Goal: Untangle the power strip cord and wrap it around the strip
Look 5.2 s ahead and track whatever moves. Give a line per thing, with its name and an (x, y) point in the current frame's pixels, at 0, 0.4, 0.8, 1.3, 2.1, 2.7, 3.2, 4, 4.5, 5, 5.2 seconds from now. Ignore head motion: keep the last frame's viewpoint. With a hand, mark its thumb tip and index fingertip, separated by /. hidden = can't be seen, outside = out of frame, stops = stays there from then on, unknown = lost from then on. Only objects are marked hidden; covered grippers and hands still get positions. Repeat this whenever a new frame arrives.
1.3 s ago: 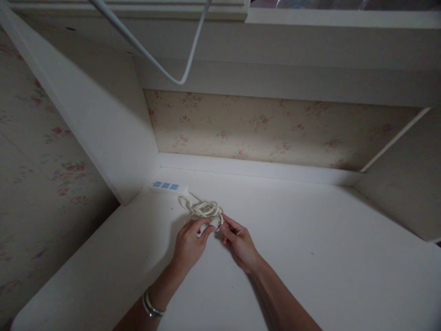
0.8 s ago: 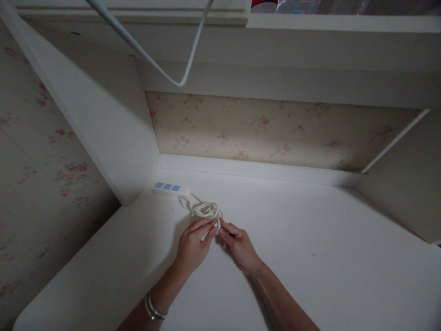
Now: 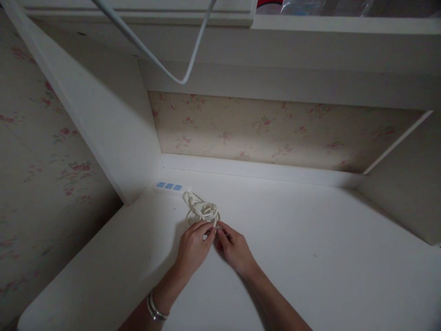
white power strip with cord: (203, 211) (202, 210) (204, 213) (210, 217) (215, 224) (218, 228) (218, 233) (219, 239) (212, 239) stops
left hand: (213, 229)/(217, 227) (214, 228)/(216, 225) (219, 234)/(224, 230) (209, 225)/(213, 225) (214, 228)/(202, 208) (208, 220)/(204, 222) (214, 233)/(218, 232) (217, 232)/(219, 233) (215, 228)/(216, 234) unknown
right hand: (219, 231)/(214, 222) (221, 227)/(216, 223) (217, 234)/(212, 229) (245, 224)/(239, 215) (244, 217)/(243, 214) (241, 218)/(238, 215) (239, 219)/(239, 214) (229, 229)/(225, 222) (233, 228)/(224, 220) (228, 228)/(230, 220) (228, 228)/(229, 221)

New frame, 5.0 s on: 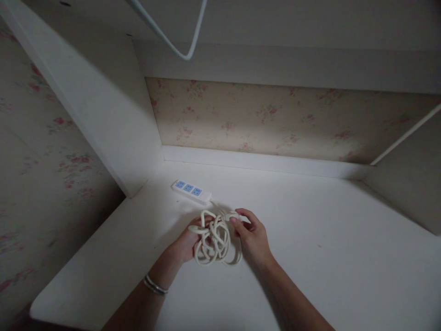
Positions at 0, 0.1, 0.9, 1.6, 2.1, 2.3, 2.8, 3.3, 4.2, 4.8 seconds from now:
white power strip with cord: (214, 232) (214, 232) (213, 241) (221, 241) (231, 236) (228, 221) (228, 217) (229, 212) (227, 204) (224, 203)
right hand: (233, 220)/(235, 212) (233, 220)/(234, 213) (229, 230)/(228, 229) (240, 230)/(225, 219) (251, 213)/(247, 216) (256, 205)/(248, 208) (258, 208)/(264, 204) (236, 236)/(238, 246) (245, 217)/(239, 220) (235, 218)/(231, 218)

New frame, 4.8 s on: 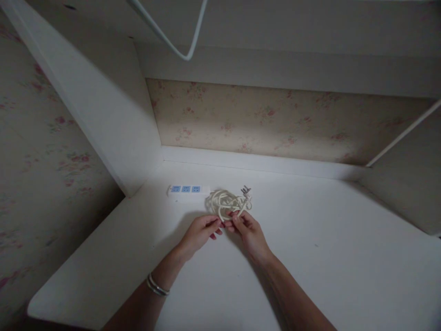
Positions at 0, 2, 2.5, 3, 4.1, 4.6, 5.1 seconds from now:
white power strip with cord: (223, 202) (223, 206) (217, 230) (216, 235) (228, 234) (229, 218) (232, 223)
left hand: (224, 222)/(227, 226) (194, 201)/(198, 210) unknown
right hand: (234, 216)/(230, 217) (232, 228)/(230, 216) (232, 242)/(229, 246) (225, 231)/(224, 221) (305, 204)/(299, 207) (242, 222)/(241, 201) (257, 207)/(245, 206)

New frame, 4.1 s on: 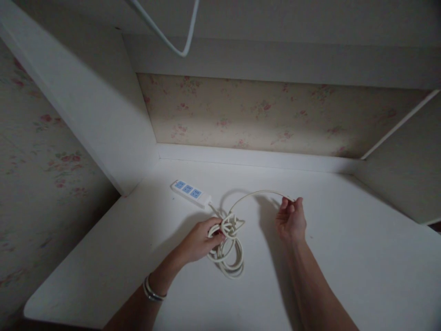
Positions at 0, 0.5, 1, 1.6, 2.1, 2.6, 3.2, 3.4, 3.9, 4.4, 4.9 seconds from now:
white power strip with cord: (225, 230) (226, 214) (229, 218) (226, 215) (222, 210) (223, 216) (223, 219) (224, 216) (226, 209) (230, 209) (229, 210)
left hand: (226, 235)/(228, 230) (211, 224)/(225, 221) (214, 215)/(219, 209) (219, 216)/(219, 217) (214, 214)/(214, 214) (212, 213)/(216, 217) (219, 218)/(215, 226) (220, 216)/(213, 226) (211, 212)/(211, 206) (200, 206)/(206, 204) (205, 212)/(210, 211)
right hand: (301, 198)/(295, 201) (238, 218)/(237, 197) (254, 202)/(242, 201) (263, 198)/(252, 198) (260, 198)/(253, 198) (254, 204)/(247, 207) (232, 217)/(225, 222) (225, 239)/(212, 231) (243, 205)/(240, 219) (260, 200)/(254, 209) (257, 202)/(257, 200)

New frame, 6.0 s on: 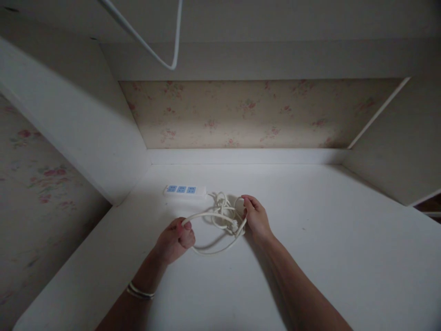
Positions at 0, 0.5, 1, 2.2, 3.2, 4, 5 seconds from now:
white power strip with cord: (220, 211) (221, 206) (221, 204) (215, 204) (217, 201) (214, 201) (212, 203)
left hand: (182, 227)/(183, 236) (169, 212)/(173, 218) (168, 211)/(171, 226) (177, 203)/(178, 210) (189, 207)/(191, 208) (192, 209)/(195, 206) (216, 227)/(216, 217)
right hand: (245, 198)/(241, 198) (258, 195)/(257, 195) (249, 200)/(251, 190) (233, 210)/(235, 205) (242, 199)/(243, 200) (226, 213)/(225, 201) (226, 213)/(223, 216)

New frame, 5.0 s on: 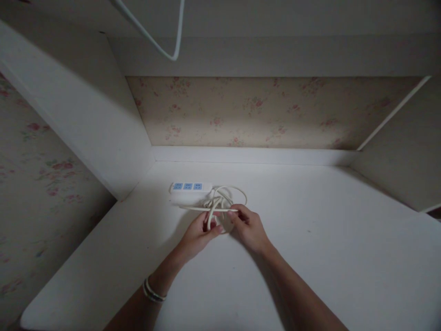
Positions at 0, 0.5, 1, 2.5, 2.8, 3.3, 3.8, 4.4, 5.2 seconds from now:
white power strip with cord: (216, 201) (214, 204) (215, 204) (218, 204) (218, 203) (215, 200) (211, 202) (205, 202) (217, 211)
left hand: (221, 225)/(220, 216) (201, 205)/(203, 210) (210, 210)/(210, 210) (199, 206)/(206, 206) (205, 210)/(211, 210) (209, 216)/(213, 213) (200, 212)/(202, 206) (197, 207)/(191, 196) (208, 227)/(205, 212)
right hand: (230, 212)/(227, 215) (259, 199)/(262, 205) (222, 223)/(219, 217) (292, 190)/(286, 192) (298, 191)/(291, 193) (253, 198)/(254, 200) (245, 207)/(248, 198) (271, 192)/(273, 198) (239, 206)/(237, 206)

